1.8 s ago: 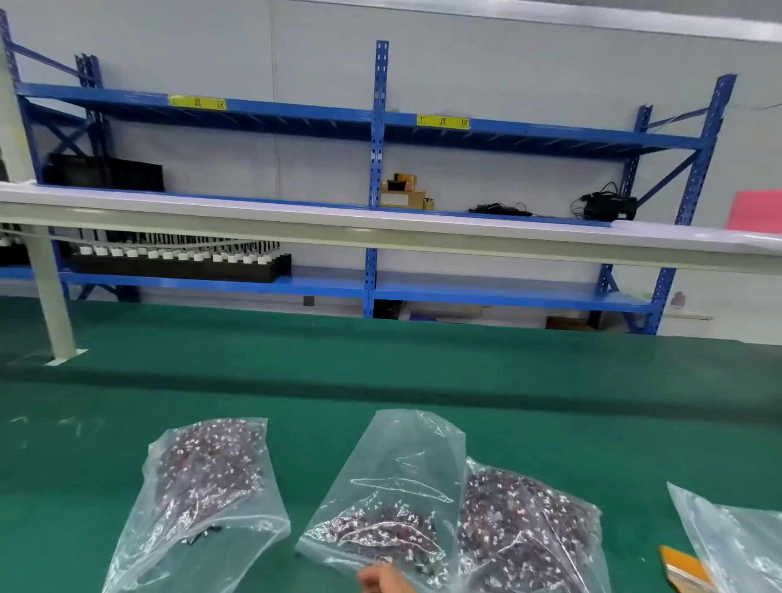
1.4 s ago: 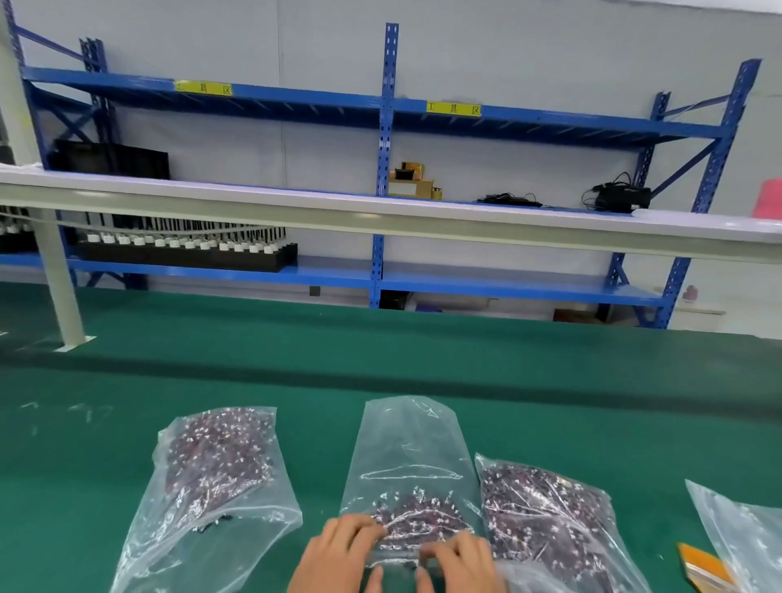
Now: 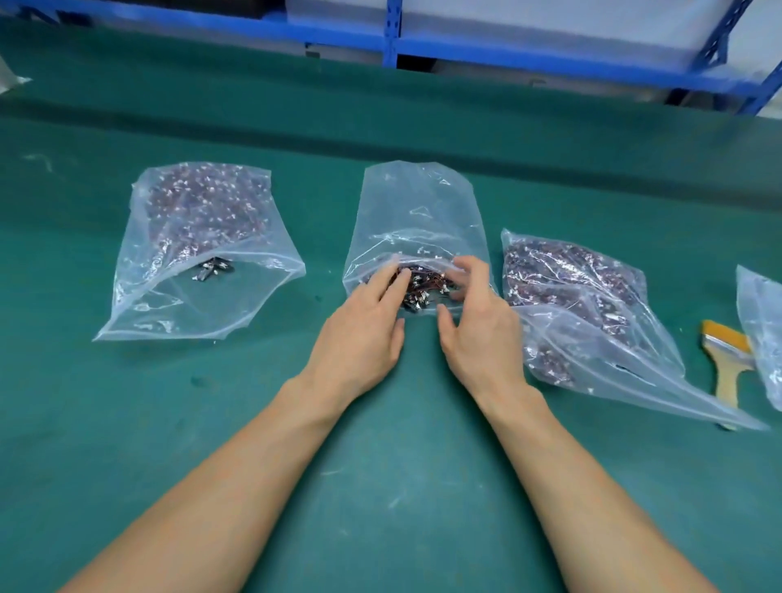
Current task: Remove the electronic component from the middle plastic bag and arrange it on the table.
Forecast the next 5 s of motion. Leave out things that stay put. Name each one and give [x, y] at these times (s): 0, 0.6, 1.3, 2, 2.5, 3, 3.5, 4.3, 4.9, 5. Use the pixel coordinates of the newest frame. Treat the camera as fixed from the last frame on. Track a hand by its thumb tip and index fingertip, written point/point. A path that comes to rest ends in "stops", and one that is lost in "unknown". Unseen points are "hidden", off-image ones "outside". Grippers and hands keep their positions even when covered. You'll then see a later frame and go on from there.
small black wired component: hidden hidden hidden hidden hidden [367, 319] [367, 320] [367, 327] [382, 321] [383, 323]
small black wired component: hidden hidden hidden hidden hidden [380, 324] [388, 328] [400, 333] stops
small black wired component: hidden hidden [398, 357] [388, 364] [401, 355] [432, 351] stops
left hand: [398, 319]/[405, 270] [400, 298]/[403, 298] [387, 325]/[393, 320] [372, 313]/[383, 301] [373, 317]/[379, 310] [354, 324]/[349, 321] [346, 328]/[352, 324] [351, 320]/[361, 306] [360, 323]/[389, 313] [364, 326]/[390, 314]
right hand: [445, 307]/[453, 262] [428, 300]/[426, 282] [429, 301]/[426, 284] [375, 371]/[381, 352] [402, 355]/[410, 355] [417, 316]/[413, 318] [410, 336]/[399, 330] [402, 344]/[401, 329] [434, 341]/[417, 332] [436, 340]/[418, 330]

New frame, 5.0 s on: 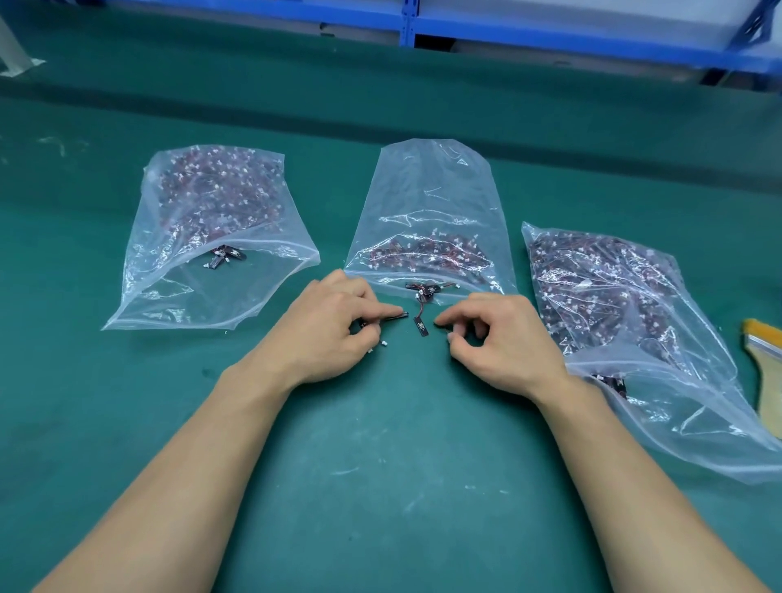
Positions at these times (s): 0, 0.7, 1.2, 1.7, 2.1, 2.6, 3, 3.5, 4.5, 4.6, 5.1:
small black wired component: [400, 315] [397, 318] [397, 318] [397, 318] [397, 318] [393, 324] [387, 331] [391, 323] [394, 343] stops
small black wired component: [422, 326] [422, 326] [422, 326] [422, 326] [422, 326] hidden hidden hidden [421, 325] [421, 326] [425, 343]
small black wired component: hidden hidden [446, 281] [491, 308] [492, 344] stops
left hand: [379, 319]/[407, 307] [370, 305]/[394, 287] [371, 301]/[391, 286] [365, 293]/[383, 286] [368, 299]/[379, 295] [355, 324]/[376, 309] [372, 321]/[384, 308] [396, 332]/[391, 332] [366, 307]/[333, 332] [372, 306]/[347, 326] [401, 355]/[404, 342]
right hand: [456, 335]/[436, 324] [431, 318]/[427, 300] [458, 291]/[449, 283] [499, 318]/[499, 317] [498, 298]/[521, 328] [392, 319]/[391, 315] [408, 307]/[408, 309] [412, 305]/[414, 307] [425, 319]/[432, 324] [434, 323]/[426, 315] [410, 349]/[425, 346]

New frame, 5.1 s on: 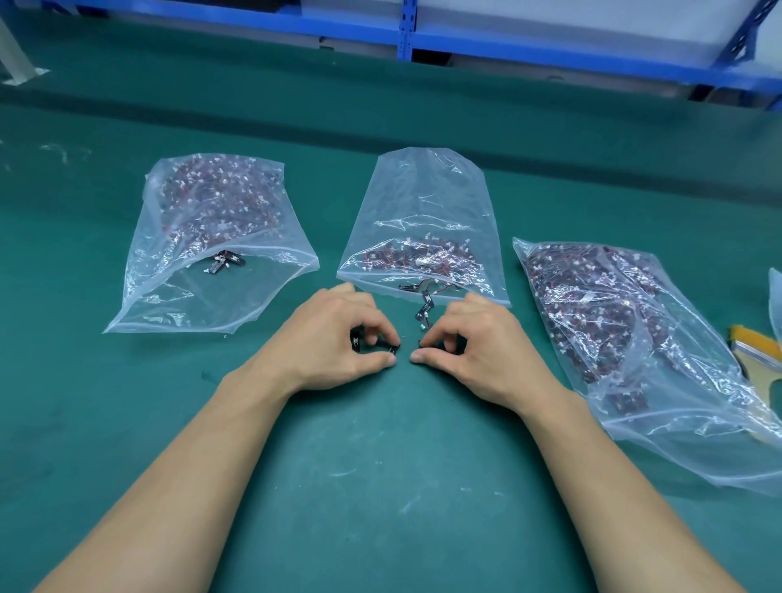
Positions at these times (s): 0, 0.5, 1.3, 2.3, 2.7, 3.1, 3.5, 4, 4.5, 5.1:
small black wired component: [422, 347] [428, 359] [429, 360] [430, 362] [437, 356] stops
small black wired component: [423, 317] [423, 317] [425, 318] [428, 318] [372, 375] [343, 384] [305, 397] [291, 397] stops
small black wired component: hidden hidden hidden hidden hidden hidden hidden hidden [435, 275] [401, 354]
left hand: [398, 359]/[402, 346] [403, 323]/[407, 309] [427, 312]/[427, 305] [420, 306]/[425, 302] [369, 359]/[377, 356] [365, 363]/[352, 346] [354, 388]/[342, 360] [369, 334]/[355, 333] [365, 312]/[352, 322] [364, 305]/[352, 320]
right hand: [408, 353]/[422, 350] [452, 314]/[459, 325] [433, 362]/[420, 363] [433, 361]/[416, 357] [440, 351]/[429, 354] [448, 303]/[440, 303] [452, 295]/[403, 285] [424, 300]/[403, 293] [437, 272]/[426, 270] [396, 347]/[387, 339]

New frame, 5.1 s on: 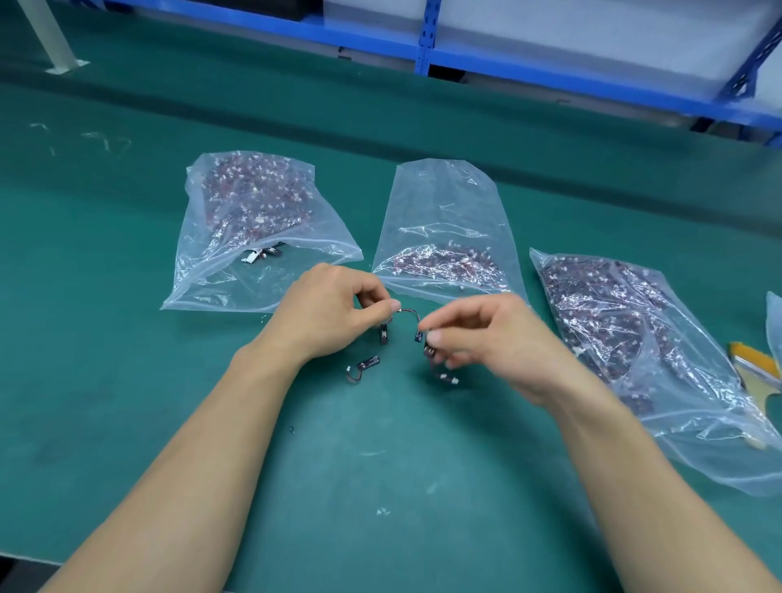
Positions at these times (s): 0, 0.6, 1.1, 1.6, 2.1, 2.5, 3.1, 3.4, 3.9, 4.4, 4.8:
clear zip bag with few components: [446, 232] [446, 232] [446, 232] [446, 232] [446, 232] [446, 230] [434, 225] [422, 220] [392, 214] [397, 215] [399, 214]
small black wired component: [429, 348] [402, 372] stops
small black wired component: [440, 363] [445, 386] stops
small black wired component: hidden [483, 302] [485, 298] [487, 294] [488, 290] [489, 285] hidden hidden hidden hidden hidden
left hand: [396, 301]/[384, 314] [397, 304]/[384, 318] [399, 305]/[385, 321] [405, 300]/[408, 292] [421, 308]/[425, 270] [422, 309]/[424, 274] [426, 308]/[422, 255] [423, 306]/[419, 261] [419, 303]/[414, 263] [417, 306]/[413, 264] [396, 292]/[404, 262]
right hand: [427, 340]/[422, 332] [426, 371]/[432, 361] [495, 307]/[464, 300] [479, 287]/[470, 289] [476, 291]/[463, 291] [478, 283]/[465, 283] [490, 277]/[460, 271] [478, 268]/[452, 266] [464, 262]/[445, 263] [446, 269]/[450, 269] [470, 262]/[467, 273]

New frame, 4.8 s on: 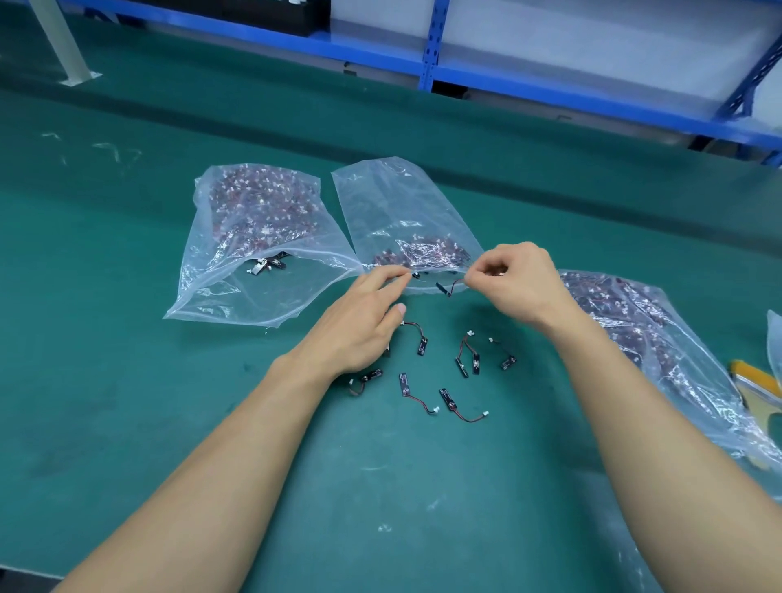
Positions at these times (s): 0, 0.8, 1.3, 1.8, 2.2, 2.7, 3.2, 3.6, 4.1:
small black wired component: [444, 290] [485, 409] stops
small black wired component: hidden [551, 375] [529, 393] [521, 402] stops
left hand: [399, 305]/[408, 274] [396, 304]/[410, 286] [396, 306]/[408, 285] [391, 301]/[407, 285] [381, 294]/[396, 289] stops
right hand: [474, 276]/[470, 287] [507, 387]/[511, 393] [547, 390]/[525, 365] [535, 366]/[533, 360] [524, 348]/[524, 344] [505, 361]/[513, 357] [517, 349]/[517, 356] stops

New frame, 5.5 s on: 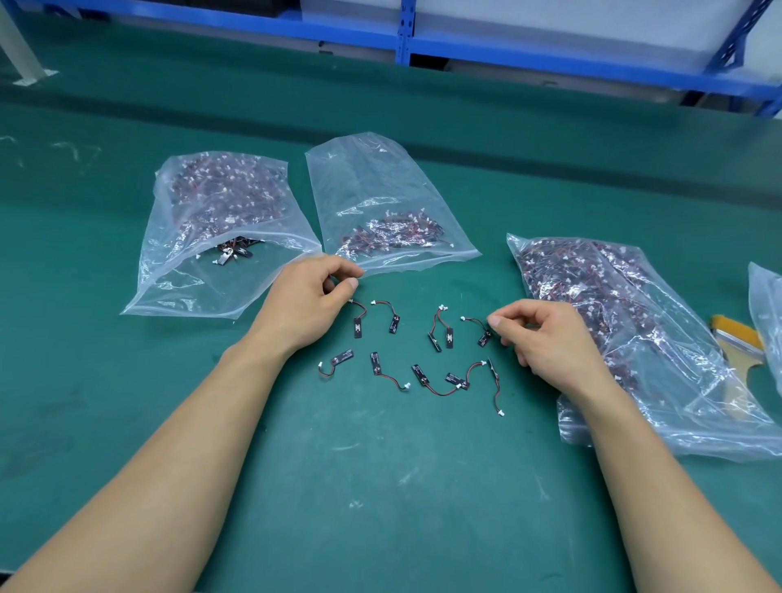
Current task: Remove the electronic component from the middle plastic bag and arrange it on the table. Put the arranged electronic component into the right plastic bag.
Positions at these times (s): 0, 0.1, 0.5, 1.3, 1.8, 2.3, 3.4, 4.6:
clear zip bag full of components: [622, 336] [622, 336] [622, 336] [622, 336] [622, 336] [622, 336] [622, 336] [583, 296]
left hand: [351, 278]/[361, 273] [351, 279]/[360, 274] [351, 279]/[361, 274] [352, 280]/[361, 275] [352, 281]/[362, 276] [371, 308]/[373, 286] [486, 351]/[485, 324] [488, 363]/[483, 330]
right hand: [491, 318]/[491, 326] [491, 318]/[491, 326] [490, 317]/[492, 326] [490, 318]/[491, 328] [491, 318]/[490, 328] [492, 312]/[490, 325] [499, 313]/[497, 324] [455, 274]/[466, 235]

